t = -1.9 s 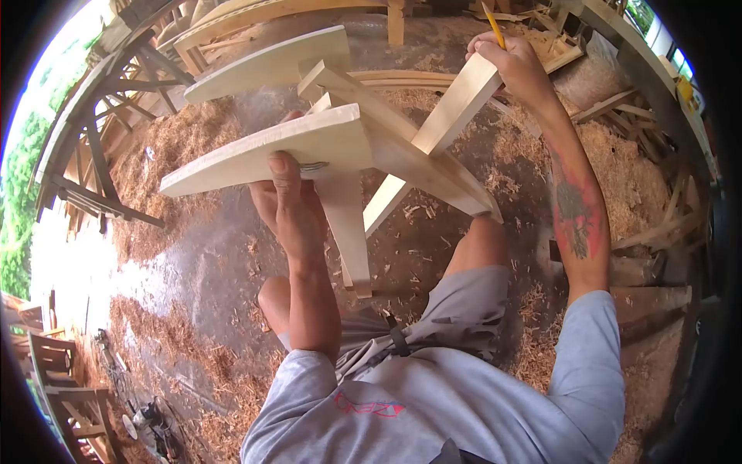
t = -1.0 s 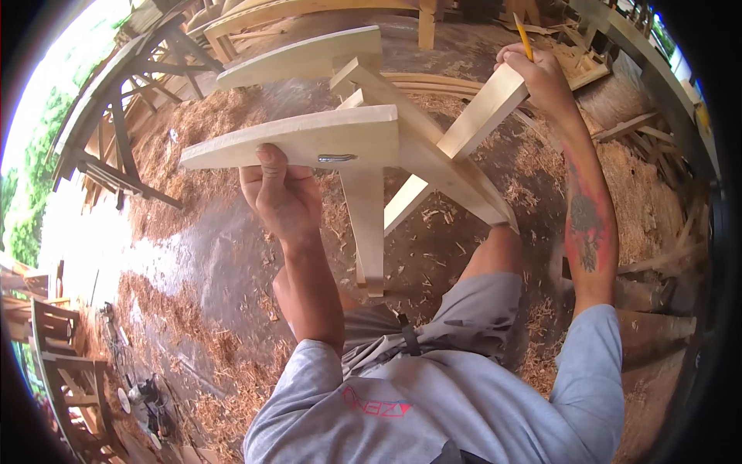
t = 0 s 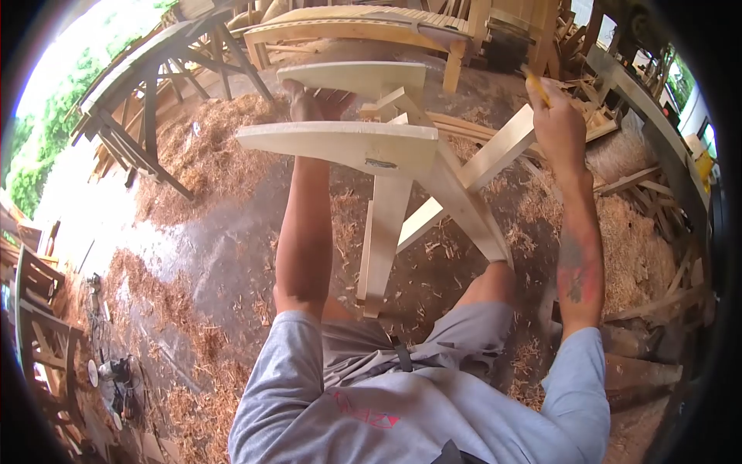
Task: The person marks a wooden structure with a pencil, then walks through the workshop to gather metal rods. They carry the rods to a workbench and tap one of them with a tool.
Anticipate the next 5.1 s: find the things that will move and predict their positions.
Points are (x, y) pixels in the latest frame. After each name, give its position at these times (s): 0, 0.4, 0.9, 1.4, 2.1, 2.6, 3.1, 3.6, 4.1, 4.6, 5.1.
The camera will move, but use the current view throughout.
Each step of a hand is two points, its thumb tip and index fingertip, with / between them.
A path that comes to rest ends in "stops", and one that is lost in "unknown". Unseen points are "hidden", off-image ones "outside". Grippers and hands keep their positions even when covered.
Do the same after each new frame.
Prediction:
pale wooden folding frame: (423, 151) (407, 151) (405, 153) (415, 148) (411, 153) (427, 142) (411, 137) (412, 114) (405, 134) (414, 137) (420, 153)
yellow pencil: (537, 87) (449, 118) (448, 118) (467, 147) (465, 201) hidden hidden hidden (468, 201) (469, 200) (385, 220)
left hand: (285, 78)/(322, 68) (280, 72)/(311, 56) (279, 74)/(307, 54) (295, 95)/(328, 98) (382, 156)/(371, 145) (371, 169)/(363, 167) (379, 220)/(379, 221) (238, 142)/(240, 132) (305, 106)/(351, 97) (313, 120)/(362, 109) (350, 114)/(405, 119)
right hand: (522, 87)/(529, 88) (430, 113)/(412, 142) (425, 120)/(429, 158) (451, 135)/(430, 142) (461, 191)/(460, 175) (495, 269)/(495, 262) (505, 297)/(498, 305) (521, 295)/(509, 317) (463, 181)/(451, 208) (476, 178)/(462, 203) (334, 220)/(325, 221)

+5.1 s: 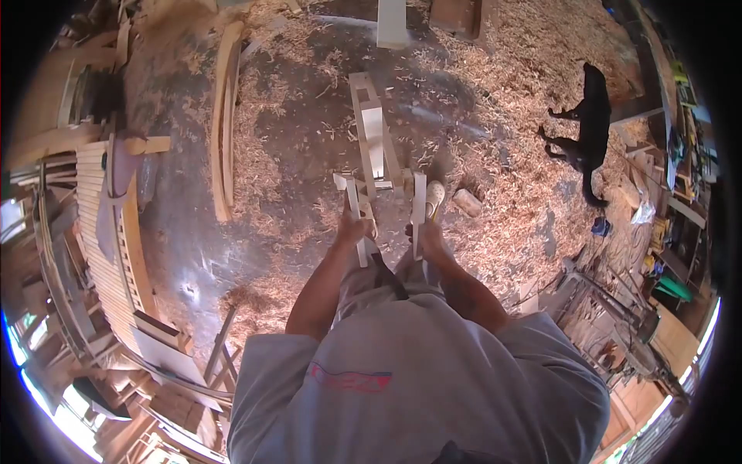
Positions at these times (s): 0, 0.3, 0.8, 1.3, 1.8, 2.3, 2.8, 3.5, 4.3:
yellow pencil: (424, 189) (428, 210) hidden hidden hidden hidden (426, 215) (423, 217) hidden
left hand: (366, 219)/(348, 185) (376, 223)/(374, 218) (371, 220)/(368, 227) (368, 224)/(367, 226) (374, 224)/(367, 224) (358, 233)/(350, 227) (353, 235)/(343, 231) (360, 235)/(347, 226) (372, 227)/(369, 238)
right hand: (423, 211)/(415, 216) (421, 207)/(408, 220) (424, 209)/(414, 220) (426, 208)/(415, 218) (420, 220)/(412, 223) (420, 215)/(409, 235) (412, 231)/(411, 228) (413, 217)/(402, 228) (432, 211)/(419, 229)

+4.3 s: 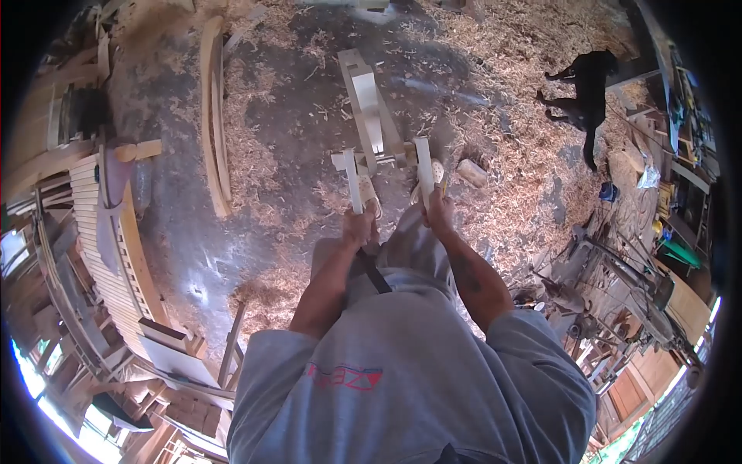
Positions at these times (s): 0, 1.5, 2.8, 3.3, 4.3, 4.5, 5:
yellow pencil: hidden (478, 216) hidden hidden (369, 97) (368, 100) (366, 103)
left hand: (374, 201)/(373, 214) (382, 168)/(389, 175) (380, 102)/(340, 83) (376, 87)/(358, 79) (366, 206)/(336, 206) (364, 193)/(343, 192) (358, 189)/(351, 192)
right hand: (437, 180)/(425, 200) (473, 204)/(462, 209) (453, 248)/(462, 251) (466, 288)/(471, 301) (370, 92)/(368, 87) (377, 95)/(368, 84) (377, 100)/(364, 87)

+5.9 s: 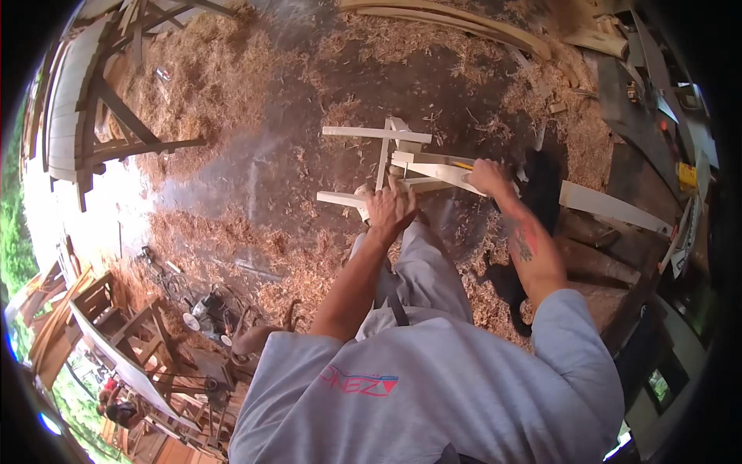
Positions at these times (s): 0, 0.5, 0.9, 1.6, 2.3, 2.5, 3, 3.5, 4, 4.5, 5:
pale wooden folding frame: (403, 169) (411, 171) (409, 162) (399, 166) (402, 167) (400, 180) (396, 183) (385, 184) (402, 157) (407, 175) (409, 176)
yellow pencil: (461, 165) (459, 168) (452, 161) (452, 161) (452, 169) (447, 186) (452, 178) (439, 172) (449, 146) (446, 162) (432, 177)
left hand: (412, 189)/(391, 174) (410, 190)/(391, 176) (406, 178)/(387, 161) (389, 229)/(355, 210) (399, 198)/(387, 181) (399, 208)/(384, 191) (393, 204)/(379, 192) (391, 207)/(373, 191) (406, 190)/(390, 172) (402, 220)/(393, 213) (441, 139)/(442, 121)
right hand: (463, 178)/(475, 170) (469, 180)/(472, 175) (462, 169)/(464, 165) (459, 171)/(463, 167) (450, 183)/(458, 181) (443, 204)/(445, 205) (438, 205)/(442, 209) (431, 197)/(434, 202) (444, 164)/(447, 173) (439, 181)/(439, 183) (433, 190)/(432, 192)

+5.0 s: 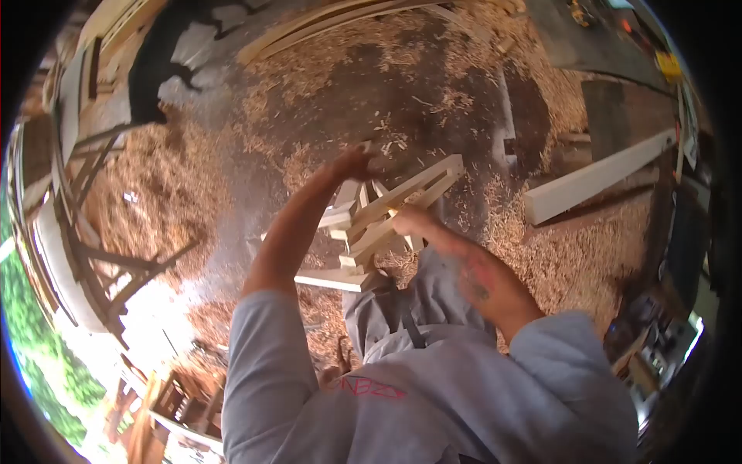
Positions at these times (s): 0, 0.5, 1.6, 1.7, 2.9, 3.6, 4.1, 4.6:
pale wooden folding frame: (369, 226) (375, 227) (384, 235) (384, 236) (368, 246) (384, 249) stops
yellow pencil: (393, 212) (393, 225) (382, 239) (382, 240) (381, 245) (409, 210) (440, 191) (444, 190)
left hand: (383, 176)/(378, 151) (357, 205)/(356, 208) (351, 219)/(339, 203) (350, 219)/(340, 204) (331, 241)/(333, 232) (365, 236)/(351, 224) (370, 232)/(353, 221) (367, 230)/(335, 212)
right hand: (399, 227)/(400, 226) (404, 240)/(406, 239) (394, 250)/(399, 249) (394, 247)/(401, 245) (393, 242)/(388, 232) (422, 207)/(425, 206) (434, 194)/(438, 187) (438, 191)/(439, 184)

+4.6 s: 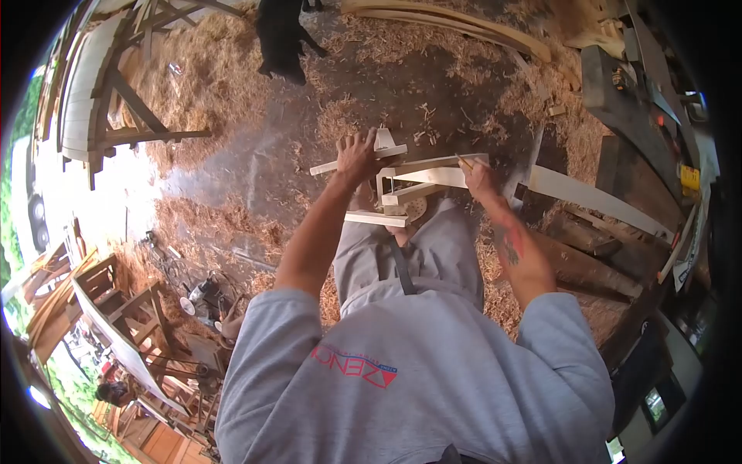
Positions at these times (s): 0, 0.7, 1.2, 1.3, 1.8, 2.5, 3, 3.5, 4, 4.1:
pale wooden folding frame: (400, 181) (400, 184) (419, 176) (419, 173) (416, 150) (411, 142) (412, 142) (401, 165) (385, 168) (382, 170)
yellow pencil: (466, 162) (476, 169) (487, 171) (489, 170) (484, 168) (475, 173) (478, 167) (454, 176) (449, 182) (449, 182)
left hand: (394, 155)/(374, 129) (344, 223)/(342, 221) (380, 174)/(384, 182) (385, 176)/(389, 181) (391, 161)/(392, 163) (391, 160)/(392, 162) (388, 167)/(389, 168) stops
right hand: (462, 159)/(463, 158) (471, 163)/(474, 163) (473, 159)/(481, 165) (473, 161)/(481, 167) (470, 167)/(478, 169) (463, 173)/(473, 173) (465, 170)/(473, 168) (443, 174)/(452, 174) (440, 179)/(447, 178) (443, 179)/(448, 179)

